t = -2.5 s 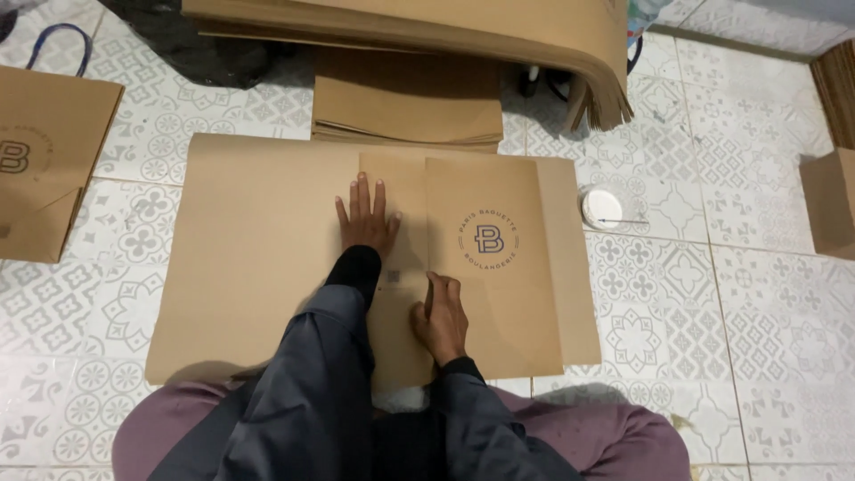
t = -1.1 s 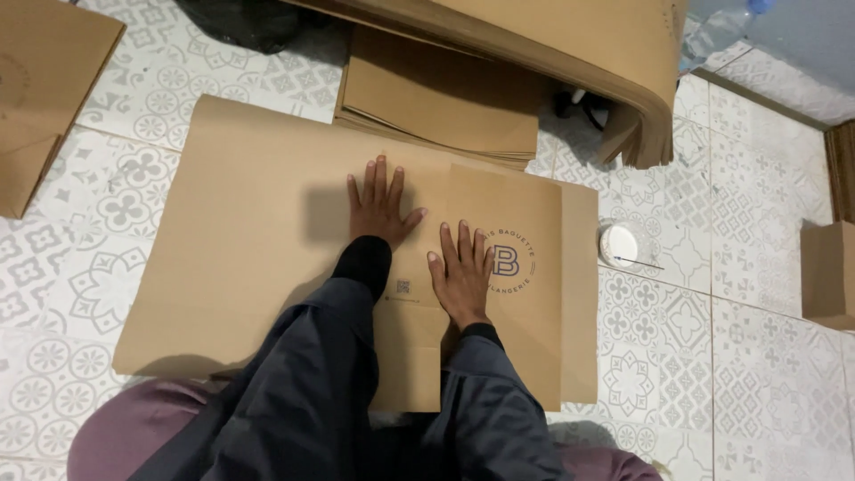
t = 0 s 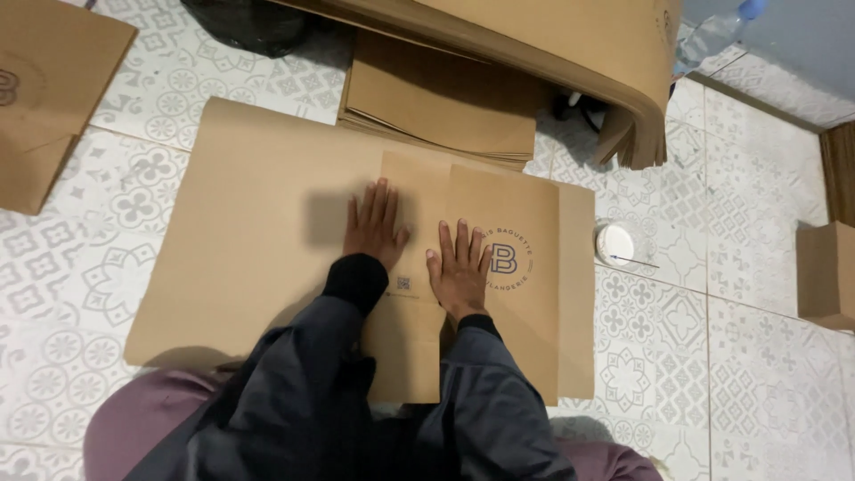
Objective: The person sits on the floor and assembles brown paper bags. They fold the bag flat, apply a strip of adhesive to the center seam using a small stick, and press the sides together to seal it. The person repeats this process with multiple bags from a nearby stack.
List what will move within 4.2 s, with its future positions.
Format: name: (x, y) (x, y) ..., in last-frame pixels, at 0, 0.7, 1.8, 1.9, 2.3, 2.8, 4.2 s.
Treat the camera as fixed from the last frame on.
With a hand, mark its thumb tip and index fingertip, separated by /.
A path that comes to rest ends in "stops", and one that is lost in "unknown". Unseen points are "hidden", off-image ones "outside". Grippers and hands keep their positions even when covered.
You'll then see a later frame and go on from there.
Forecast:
left hand: (409, 226)/(395, 192) (401, 292)/(382, 249) (390, 336)/(379, 292) (378, 356)/(376, 303) (373, 387)/(373, 315) (364, 368)/(373, 318) (401, 431)/(362, 385)
right hand: (430, 253)/(443, 226) (429, 284)/(442, 251) (423, 370)/(437, 326) stops

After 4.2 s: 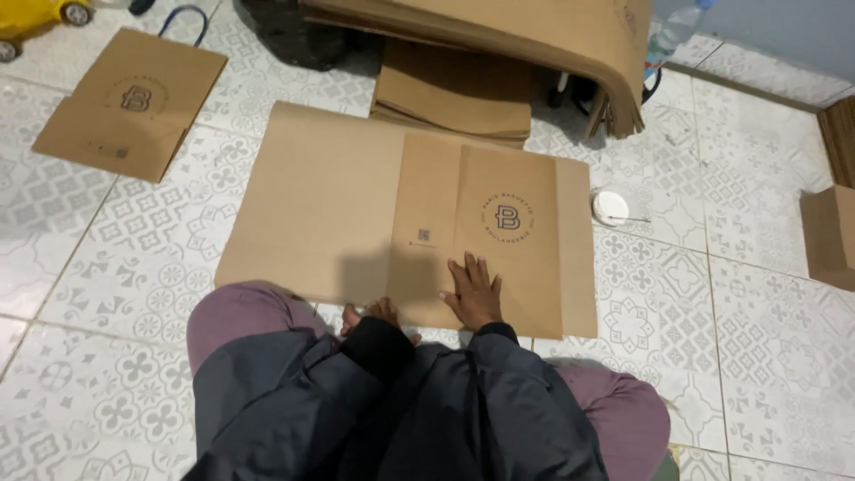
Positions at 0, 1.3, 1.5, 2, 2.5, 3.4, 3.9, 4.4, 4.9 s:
brown paper bag sheet with logo: (476, 232) (483, 232) (480, 231) (487, 234) (473, 234) (451, 221) (447, 228) stops
thin glue applicator stick: (628, 218) (628, 218) (625, 218) (628, 213) (610, 219) (552, 168) (459, 151) (455, 148) (453, 147)
left hand: (421, 340)/(389, 309) (433, 316)/(423, 264) (446, 327)/(451, 290) (384, 288)/(408, 265) (367, 280)/(367, 247) (443, 313)/(451, 277) (415, 298)/(421, 274) (418, 310)/(424, 285) (417, 311)/(422, 284)
right hand: (439, 293)/(450, 262) (639, 234)/(652, 225) (637, 221)/(640, 214) (637, 217)/(632, 218) (621, 221)/(615, 227) (558, 183)/(560, 175) (476, 158)/(468, 155) (469, 150)/(461, 150) (469, 151)/(461, 150)

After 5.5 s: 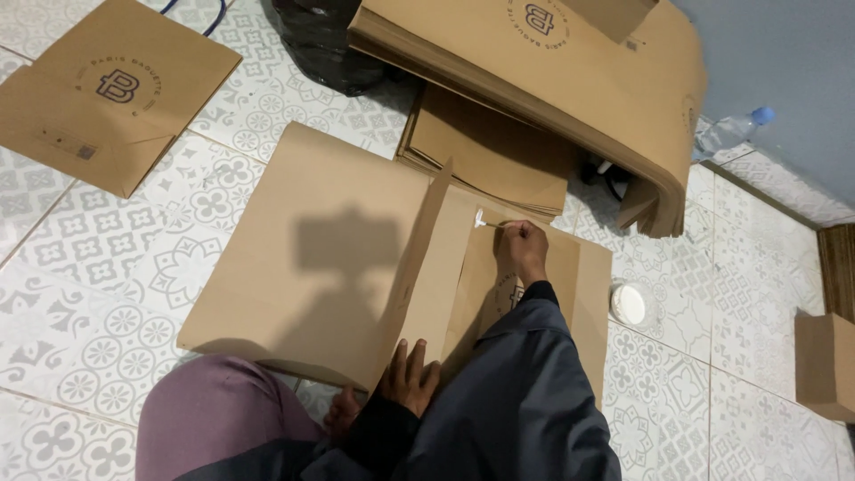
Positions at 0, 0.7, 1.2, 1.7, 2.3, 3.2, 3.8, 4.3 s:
thin glue applicator stick: (496, 226) (485, 272) (496, 237) (490, 247) (481, 285) (487, 257) (478, 300) (478, 302)
left hand: (428, 390)/(436, 363) (421, 394)/(434, 368) (417, 405)/(436, 367) (421, 396)/(436, 366) (422, 402)/(433, 368) (416, 406)/(436, 369) (427, 415)/(434, 370) (427, 414)/(435, 369)
right hand: (514, 229)/(503, 229) (501, 272)/(493, 273) (518, 245)/(506, 243) (510, 248)/(499, 249) (499, 288)/(494, 287) (507, 262)/(503, 261) (499, 302)/(494, 299) (494, 309)/(493, 306)

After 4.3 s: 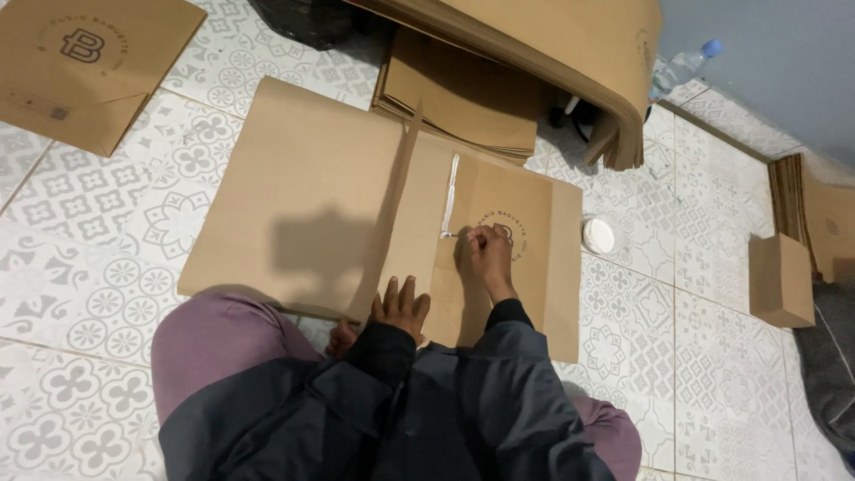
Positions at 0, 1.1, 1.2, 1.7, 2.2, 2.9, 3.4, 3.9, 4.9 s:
thin glue applicator stick: (460, 235) (458, 251) (456, 255) (450, 283) (461, 248) (453, 286) (575, 262) (606, 243) (626, 249)
right hand: (474, 240)/(473, 237) (470, 257)/(467, 256) (468, 261)/(466, 261) (463, 290)/(461, 287) (482, 248)/(477, 248) (468, 293)/(466, 289) (576, 271)/(571, 272) (616, 251)/(607, 250) (625, 258)/(624, 267)

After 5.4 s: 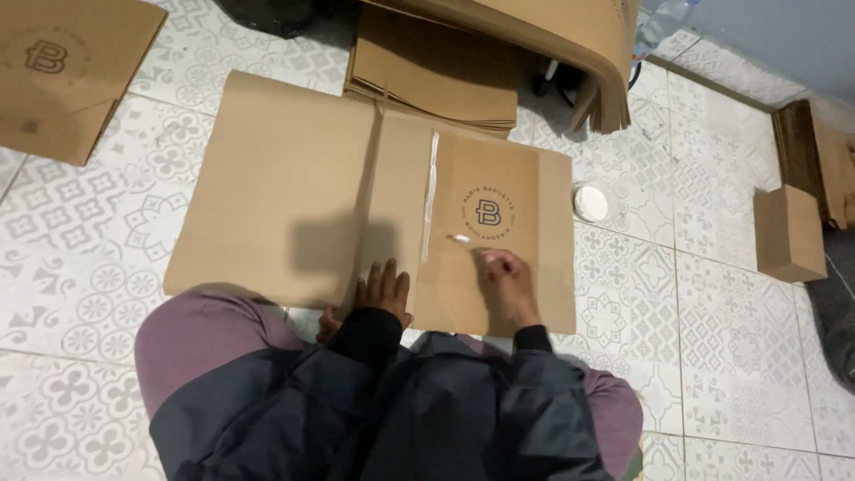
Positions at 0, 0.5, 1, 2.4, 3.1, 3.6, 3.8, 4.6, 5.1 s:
thin glue applicator stick: (474, 247) (444, 242) (440, 258) (441, 276) (439, 270) (436, 310) (439, 302) (435, 327) (434, 325)
right hand: (488, 255)/(485, 251) (460, 244)/(455, 242) (457, 256)/(455, 255) (456, 274)/(456, 273) (459, 263)/(458, 266) (451, 314)/(448, 309) (457, 306)/(453, 302) (447, 333)/(444, 326) (444, 337)/(440, 331)

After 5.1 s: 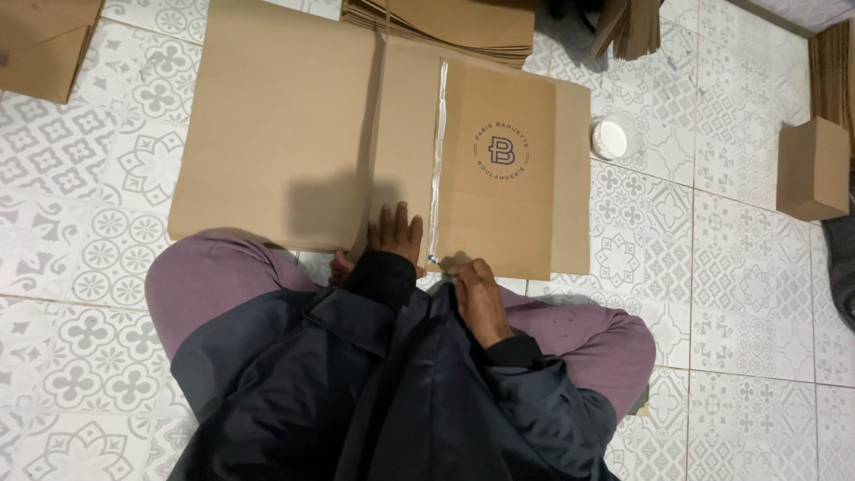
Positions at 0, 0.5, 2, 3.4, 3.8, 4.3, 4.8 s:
thin glue applicator stick: (446, 266) (445, 274) (482, 233) (620, 150) stops
left hand: (420, 271)/(416, 218) (419, 273)/(416, 218) (389, 200)/(388, 168) (414, 235)/(403, 193) (404, 243)/(402, 198) (407, 245)/(400, 198) (407, 253)/(400, 200)
right hand: (455, 279)/(451, 273) (455, 286)/(453, 280) (498, 237)/(494, 235) (448, 276)/(451, 256) (442, 246)/(457, 222) (431, 254)/(442, 226) (431, 258)/(426, 225)

